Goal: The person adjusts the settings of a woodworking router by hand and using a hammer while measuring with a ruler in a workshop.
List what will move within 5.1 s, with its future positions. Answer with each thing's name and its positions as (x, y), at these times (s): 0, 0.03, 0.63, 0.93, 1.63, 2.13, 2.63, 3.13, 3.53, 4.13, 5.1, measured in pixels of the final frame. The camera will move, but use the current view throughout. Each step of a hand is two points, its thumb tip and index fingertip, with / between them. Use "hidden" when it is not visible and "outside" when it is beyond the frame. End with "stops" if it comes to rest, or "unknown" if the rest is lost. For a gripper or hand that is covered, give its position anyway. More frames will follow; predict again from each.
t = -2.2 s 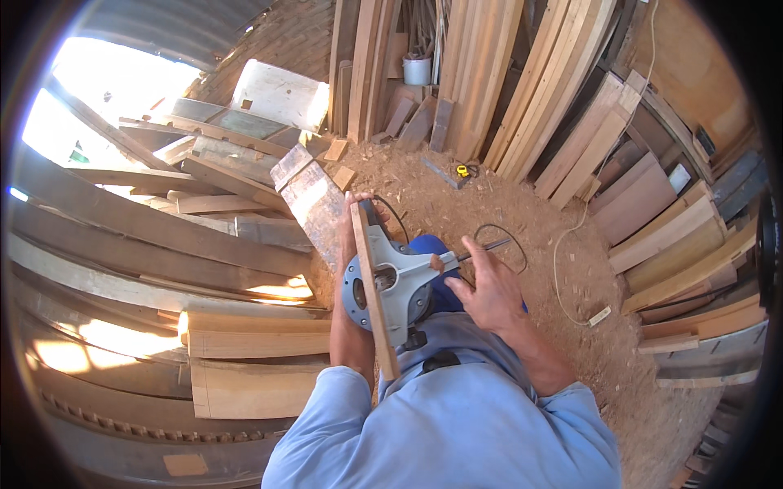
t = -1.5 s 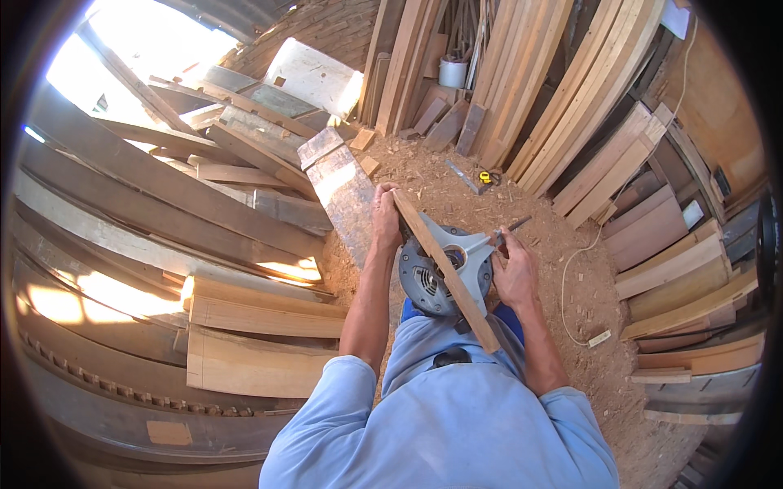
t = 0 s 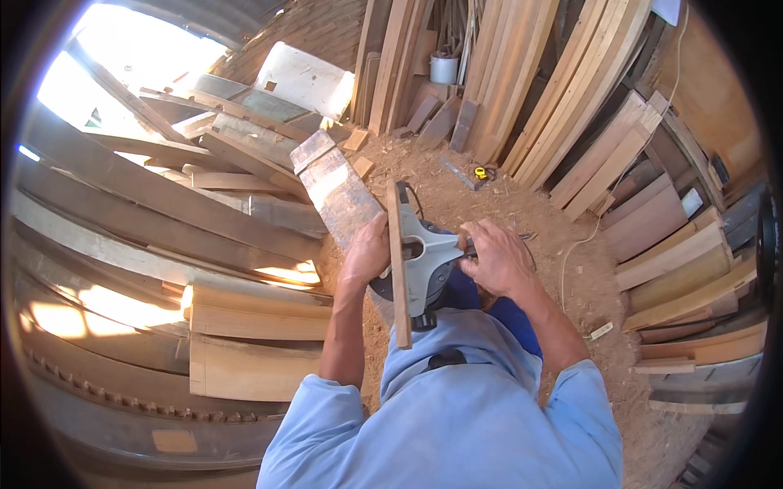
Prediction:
router with wooden edge guide: (414, 263) (415, 261) (416, 260) (407, 255) (404, 254) (408, 253) (437, 256) (438, 259) (432, 262) (443, 264) (444, 263)
left hand: (386, 225)/(387, 222) (388, 224)/(389, 222) (398, 223)/(397, 226) (379, 220)/(383, 216) (380, 222)/(383, 214) (385, 217)/(386, 215) (403, 235)/(405, 217) (418, 229)/(414, 223) (411, 224)/(406, 219) (439, 229)/(430, 216) (408, 224)/(393, 213)
right hand: (463, 263)/(471, 245) (462, 262)/(469, 245) (473, 263)/(473, 249) (508, 245)/(506, 230) (466, 248)/(452, 246) (466, 250)/(452, 243) (466, 264)/(488, 235) (467, 261)/(490, 225) (460, 277)/(492, 235) (465, 297)/(489, 245) (480, 295)/(482, 248)

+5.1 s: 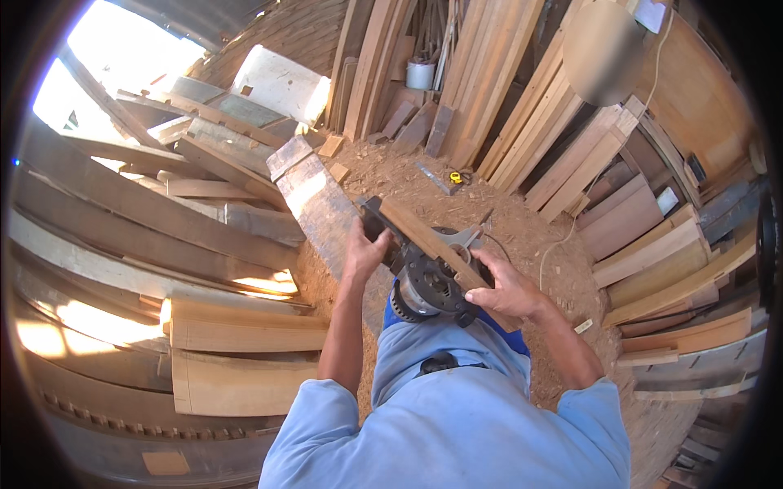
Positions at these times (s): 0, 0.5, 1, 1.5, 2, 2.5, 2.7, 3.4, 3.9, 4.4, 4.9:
router with wooden edge guide: (428, 269) (405, 273) (418, 267) (412, 271) (411, 269) (418, 268) (423, 266) (424, 269) (427, 264) (431, 272) (442, 270)
left hand: (389, 231)/(374, 220) (364, 220)/(357, 216) (374, 216)/(370, 214) (374, 217)/(368, 217) (360, 222)/(353, 222) (354, 222)/(335, 220) (365, 217)/(334, 213) (366, 225)/(354, 218) (393, 270)/(377, 242) (379, 230)/(370, 223) (387, 258)/(381, 250)
right hand: (468, 299)/(466, 253) (453, 258)/(461, 244) (450, 231)/(444, 232) (458, 241)/(452, 241) (469, 278)/(468, 253) (457, 286)/(463, 234) (461, 279)/(470, 234) (466, 279)/(470, 233) (469, 276)/(475, 236) (475, 293)/(480, 241) (479, 283)/(481, 242)

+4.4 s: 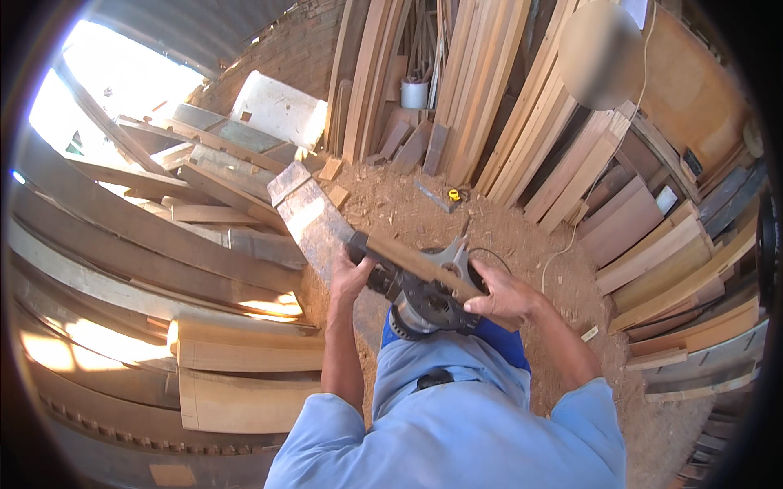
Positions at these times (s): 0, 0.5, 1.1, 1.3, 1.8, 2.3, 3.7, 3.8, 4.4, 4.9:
router with wooden edge guide: (426, 291) (436, 288) (473, 267) (470, 244) (411, 188) (392, 171) (364, 141) (362, 147) (352, 164) (352, 165)
left hand: (375, 252)/(366, 246) (382, 279)/(376, 272) (434, 266)/(426, 256) (435, 249)/(428, 239) (391, 189)/(388, 190) (387, 173)/(381, 176) (363, 138)/(359, 146) (359, 143)/(356, 152) (345, 158)/(343, 164) (344, 160)/(343, 165)
right hand: (467, 310)/(473, 258) (473, 300)/(475, 259) (503, 280)/(495, 247) (499, 256)/(488, 226) (442, 193)/(424, 178) (414, 168)/(404, 169) (415, 78)/(415, 75) (415, 79)/(415, 76) (421, 82)/(421, 80) (419, 81)/(421, 79)

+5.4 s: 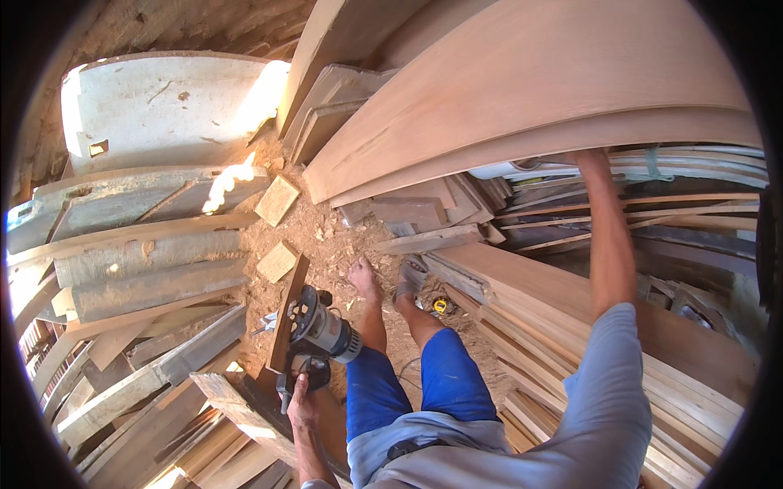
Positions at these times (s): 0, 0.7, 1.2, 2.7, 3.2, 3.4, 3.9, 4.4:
router with wooden edge guide: (313, 333) (316, 323) (311, 320) (328, 350) (354, 401) (363, 433) (306, 488) (278, 471)
red-handled pliers: hidden (594, 174) (528, 210) (559, 312) (494, 390) (486, 426) outside outside
hammer with wooden handle: hidden hidden hidden (548, 241) (480, 313) (486, 334) (456, 440) (422, 474)
left hand: (302, 377)/(293, 373) (301, 361)/(291, 354) (296, 361)/(290, 355) (322, 380)/(316, 374) (360, 433)/(351, 425) (364, 456)/(357, 449) outside (271, 480)/(265, 475)
right hand: (567, 125)/(576, 120) (622, 183)/(616, 188) (561, 159)/(555, 172) (564, 234)/(562, 239) (502, 302)/(506, 303) (506, 327)/(514, 325) (477, 444)/(481, 441) (443, 481)/(446, 478)

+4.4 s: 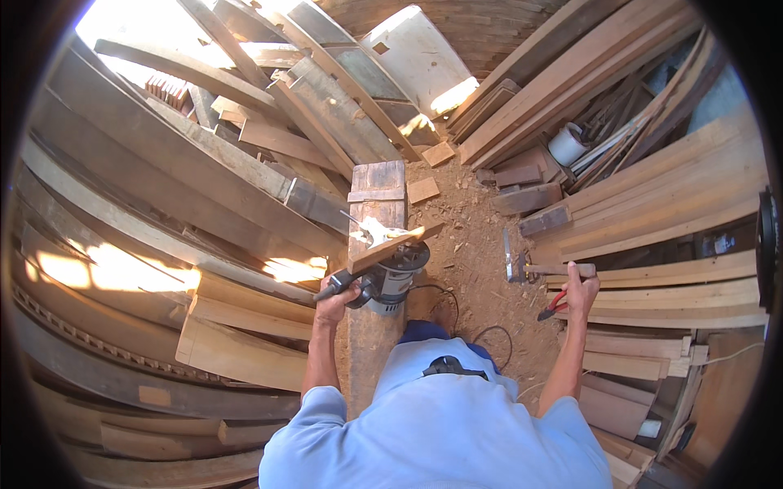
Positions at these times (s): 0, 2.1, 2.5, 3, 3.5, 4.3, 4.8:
router with wooden edge guide: (387, 267) (379, 329) (377, 328) (380, 313) (380, 301) (352, 301) (338, 299)
red-handled pliers: (554, 306) (386, 272) stops
hammer with wooden handle: (551, 269) (402, 250) (409, 238) (501, 269) (438, 368) (405, 381) (429, 341)
left hand: (356, 292)/(355, 281) (324, 334)/(324, 323) (322, 333)/(324, 320) (321, 317)/(329, 304) (336, 272)/(339, 259) (334, 275)/(327, 263) (315, 273)/(321, 260)
right hand: (572, 261)/(572, 270) (432, 234)/(429, 242) (444, 225)/(442, 228) (510, 242)/(514, 250) (422, 343)/(430, 330) (362, 373)/(364, 359) (389, 327)/(392, 316)

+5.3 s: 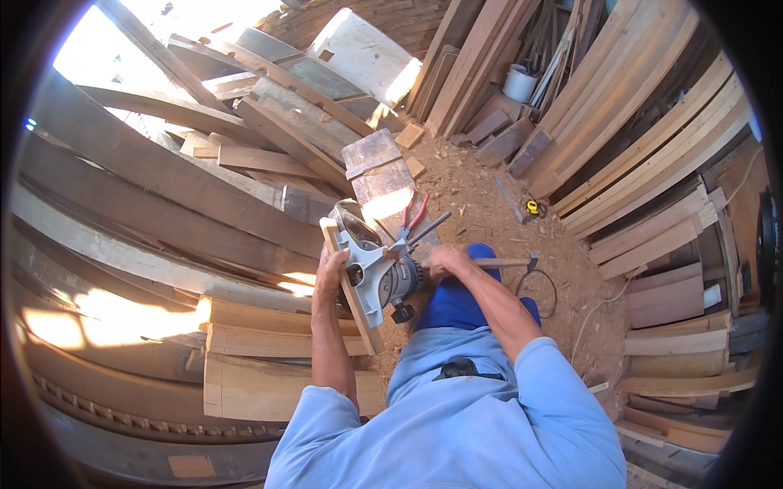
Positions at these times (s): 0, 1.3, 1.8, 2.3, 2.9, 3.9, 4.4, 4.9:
router with wooden edge guide: (377, 271) (401, 255) (409, 263) (410, 263) (429, 261) (420, 268) stops
hammer with wooden handle: (487, 263) (505, 344) (533, 293) (445, 312) (476, 296) (446, 324) (436, 359) (451, 317)
left hand: (344, 252)/(344, 236) (370, 236)/(357, 217) (382, 249)/(352, 222) (393, 260)/(363, 233) (395, 253)/(389, 219) (385, 267)/(381, 239) stops
right hand: (440, 274)/(440, 267) (508, 365)/(495, 363) (532, 323)/(544, 290) (454, 336)/(465, 311) (483, 318)/(497, 304) (466, 349)/(463, 328) (462, 375)/(457, 354) (470, 341)/(473, 320)

